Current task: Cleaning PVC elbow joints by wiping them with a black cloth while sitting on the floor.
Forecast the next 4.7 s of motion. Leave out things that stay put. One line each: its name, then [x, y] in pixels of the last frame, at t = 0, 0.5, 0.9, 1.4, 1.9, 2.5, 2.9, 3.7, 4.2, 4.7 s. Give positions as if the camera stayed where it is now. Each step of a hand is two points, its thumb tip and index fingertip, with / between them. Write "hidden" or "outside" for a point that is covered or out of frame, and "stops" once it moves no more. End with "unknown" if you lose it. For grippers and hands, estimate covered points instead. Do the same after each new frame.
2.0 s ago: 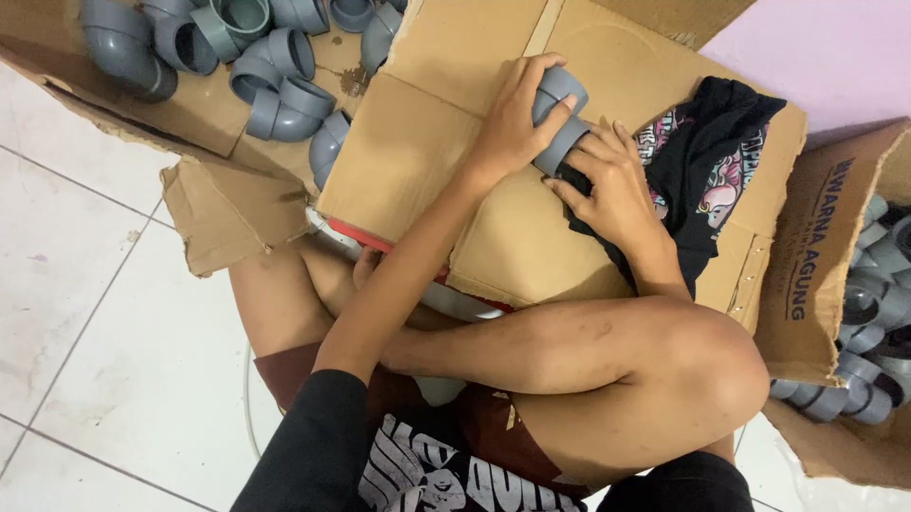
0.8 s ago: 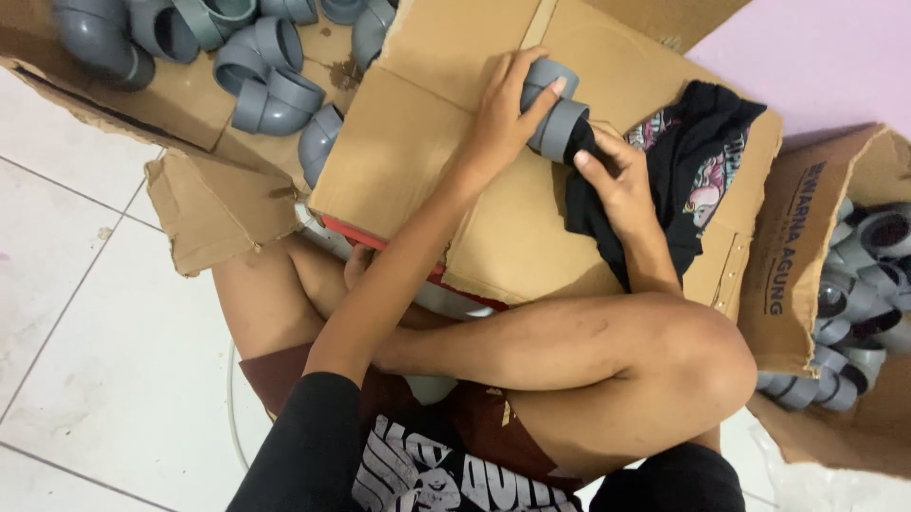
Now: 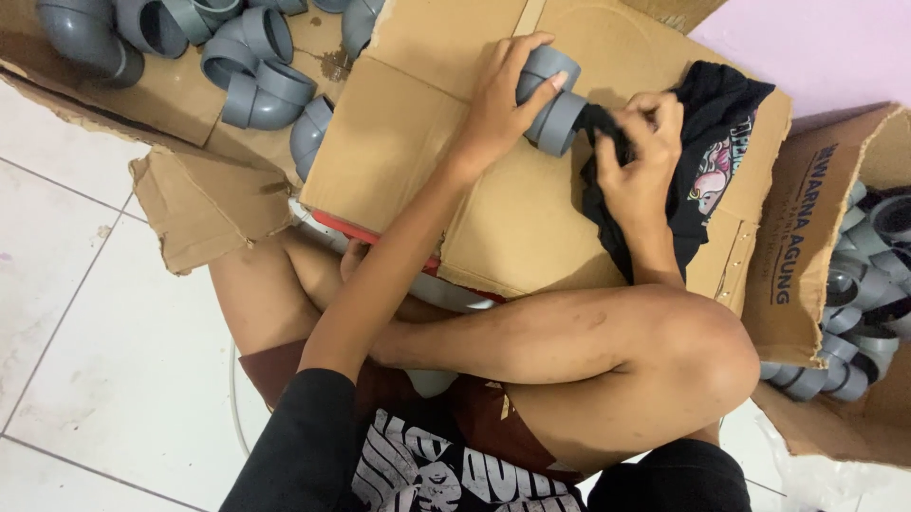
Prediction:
gray PVC elbow joint: [547, 101] [548, 101] [545, 104] [556, 103] [552, 102] [562, 107] [563, 109] [564, 111] [558, 117] [560, 106]
left hand: [556, 77]/[553, 40] [559, 79]/[555, 42] [556, 80]/[552, 51] [565, 84]/[555, 68] [554, 77]/[535, 75] [566, 94]/[574, 59] [569, 93]/[569, 59] [569, 97]/[570, 65] [568, 98]/[570, 69] [557, 77]/[552, 70]
right hand: [607, 125]/[606, 118] [578, 150]/[587, 156] [594, 128]/[589, 84] [595, 131]/[612, 72] [572, 155]/[563, 103] [562, 146]/[582, 101] [556, 150]/[564, 137] [558, 154]/[564, 126] [578, 140]/[586, 92] [581, 128]/[592, 97]

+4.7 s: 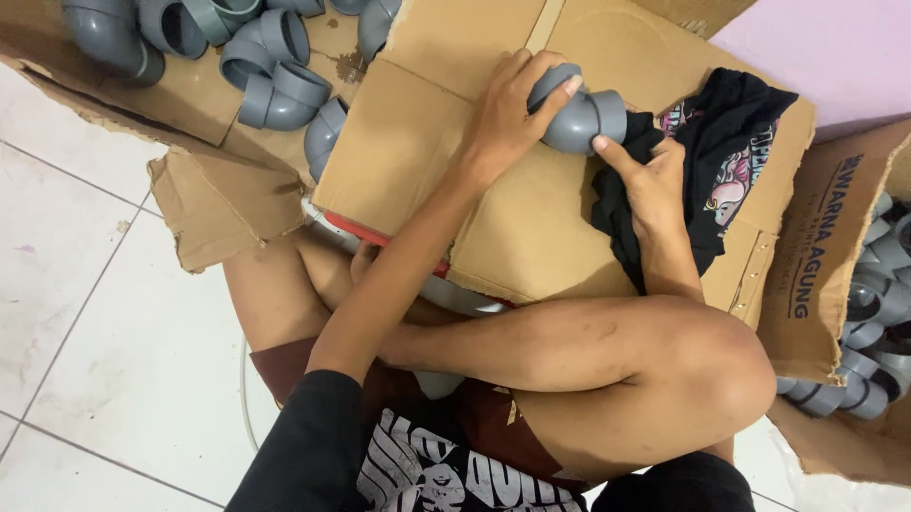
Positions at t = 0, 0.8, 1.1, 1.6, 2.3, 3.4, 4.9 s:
left hand: [571, 85]/[567, 77] [575, 93]/[583, 53] [576, 95]/[585, 57] [575, 93]/[584, 57] [574, 96]/[583, 54] [581, 101]/[576, 68] [585, 103]/[584, 70]
right hand: [595, 137]/[607, 105] [552, 178]/[571, 161] [562, 177]/[595, 183] [568, 171]/[600, 200] [553, 210]/[570, 189] [555, 183]/[598, 197] [598, 144]/[584, 143]

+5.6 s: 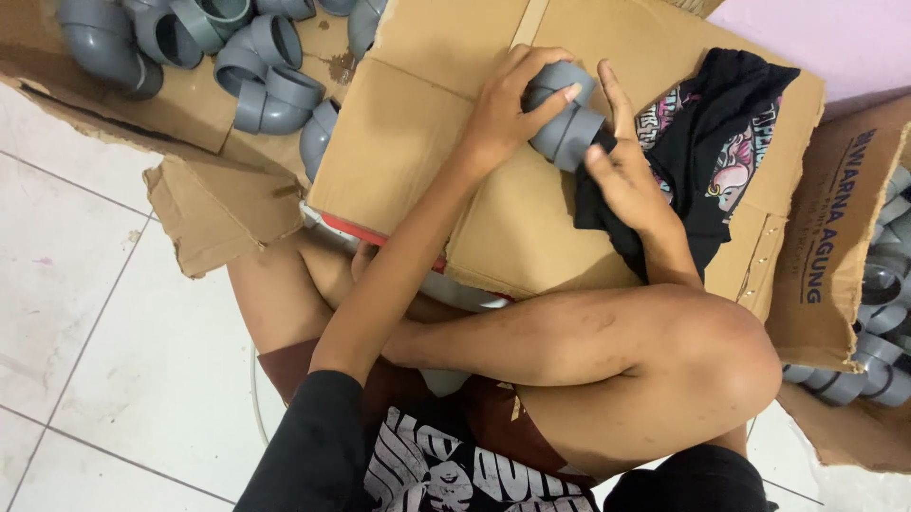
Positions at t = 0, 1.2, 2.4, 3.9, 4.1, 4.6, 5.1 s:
gray PVC elbow joint: [561, 115] [561, 116] [570, 83] [562, 94] [563, 94] [560, 85] [557, 83]
black cloth with colorful print: [699, 151] [691, 152] [699, 153] [704, 149] [699, 144] [708, 129] [703, 137]
left hand: [569, 91]/[571, 61] [570, 94]/[561, 68] [554, 82]/[554, 112] [560, 86]/[544, 64] [559, 87]/[545, 64] [560, 82]/[546, 52] [565, 115]/[551, 53]
right hand: [592, 149]/[604, 71] [633, 112]/[611, 75] [595, 124]/[613, 121] [547, 155]/[578, 157] [529, 160]/[566, 142] [539, 171]/[565, 142] [548, 169]/[562, 153]

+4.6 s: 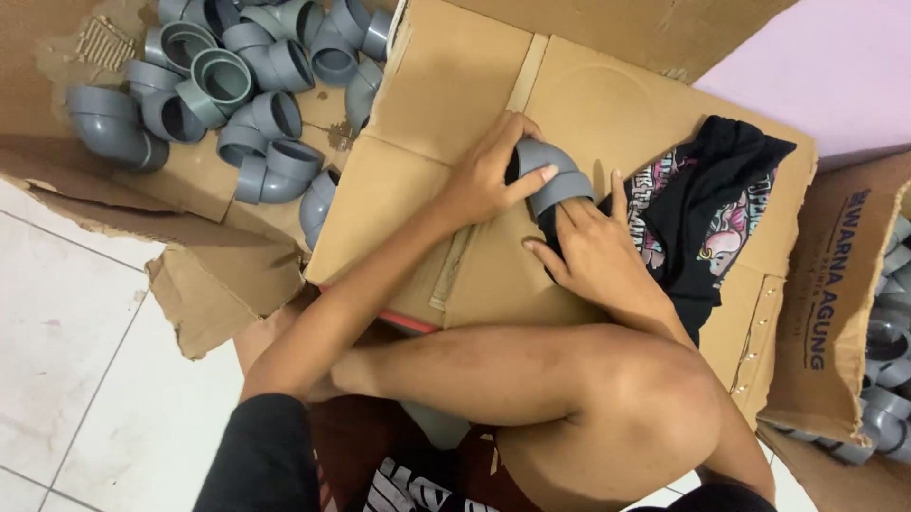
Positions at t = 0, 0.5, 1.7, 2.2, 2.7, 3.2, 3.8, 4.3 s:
gray PVC elbow joint: [551, 174] [548, 171] [565, 179] [549, 173] [548, 189] [527, 164] [544, 178] [543, 180]
left hand: [551, 172]/[538, 143] [556, 202]/[542, 143] [557, 224]/[563, 147] [551, 227]/[544, 151] [547, 202]/[548, 186] [550, 178]/[536, 110] [566, 238]/[557, 125] [564, 240]/[558, 126]
right hand: [532, 243]/[558, 215] [541, 240]/[554, 224] [557, 219]/[583, 218] [562, 211]/[570, 196] [569, 199]/[574, 198] [592, 214]/[583, 189] [539, 253]/[546, 244] [530, 241]/[534, 234]

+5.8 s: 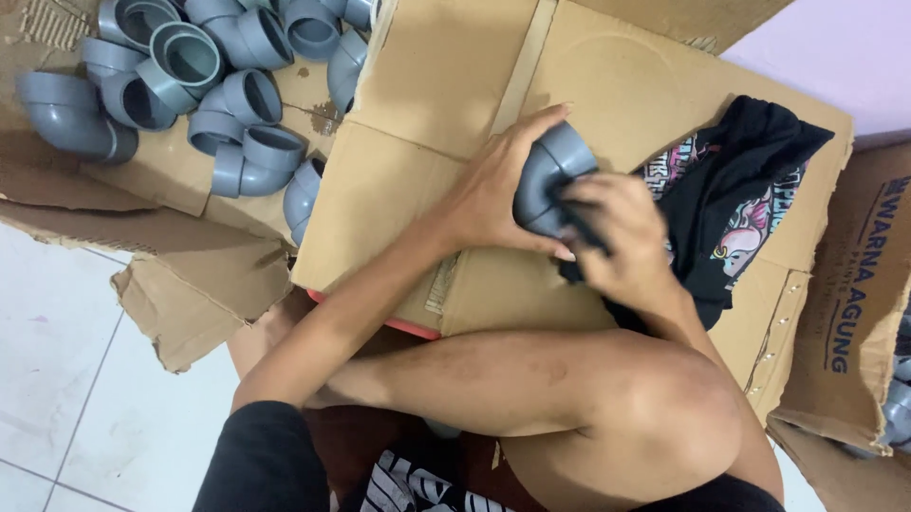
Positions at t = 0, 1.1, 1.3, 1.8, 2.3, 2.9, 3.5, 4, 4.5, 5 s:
left hand: [570, 257]/[567, 108] [570, 261]/[578, 120] [568, 261]/[573, 122] [569, 257]/[568, 119] [569, 258]/[569, 117] [565, 254]/[558, 123] [552, 231]/[575, 119] [513, 155]/[554, 134] [505, 150]/[549, 137] [511, 154]/[550, 138]
right hand: [558, 226]/[567, 216] [571, 209]/[574, 186] [538, 256]/[546, 230] [573, 221]/[584, 182] [600, 200]/[588, 176] [598, 198]/[605, 175] [585, 191]/[613, 196] [556, 222]/[584, 208] [577, 191]/[603, 173] [591, 194]/[602, 178]

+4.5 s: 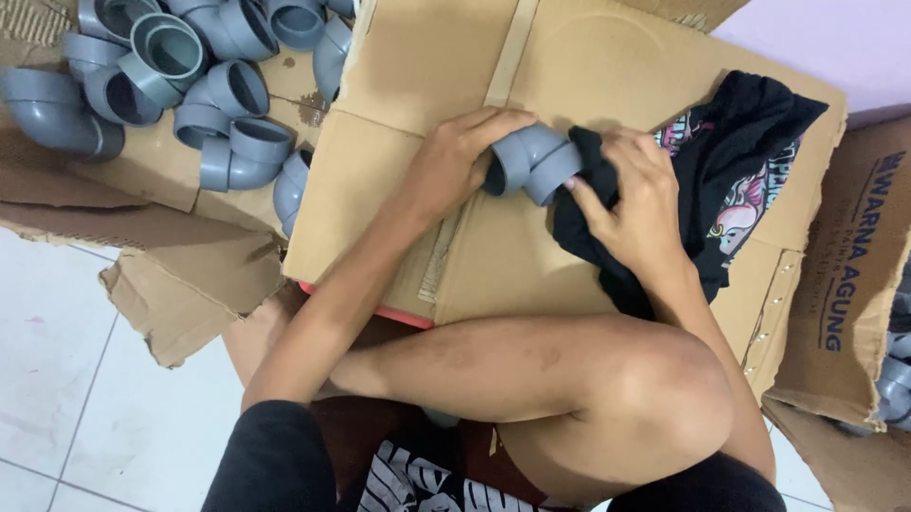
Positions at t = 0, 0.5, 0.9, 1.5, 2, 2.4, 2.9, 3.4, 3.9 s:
gray PVC elbow joint: [532, 159] [538, 161] [534, 158] [539, 161] [527, 162] [535, 166] [534, 165] [532, 162] [572, 149]
left hand: [495, 135]/[538, 122] [501, 140]/[539, 122] [498, 138]/[537, 117] [499, 136]/[541, 124] [505, 146]/[537, 132] [505, 147]/[546, 133] [504, 145]/[544, 127] [503, 143]/[543, 124] [541, 189]/[543, 116]
right hand: [568, 176]/[593, 157] [583, 178]/[593, 163] [591, 180]/[590, 166] [588, 178]/[602, 162] [569, 194]/[558, 165] [590, 191]/[591, 155] [592, 187]/[589, 166] [584, 173]/[573, 166] [632, 165]/[629, 154]

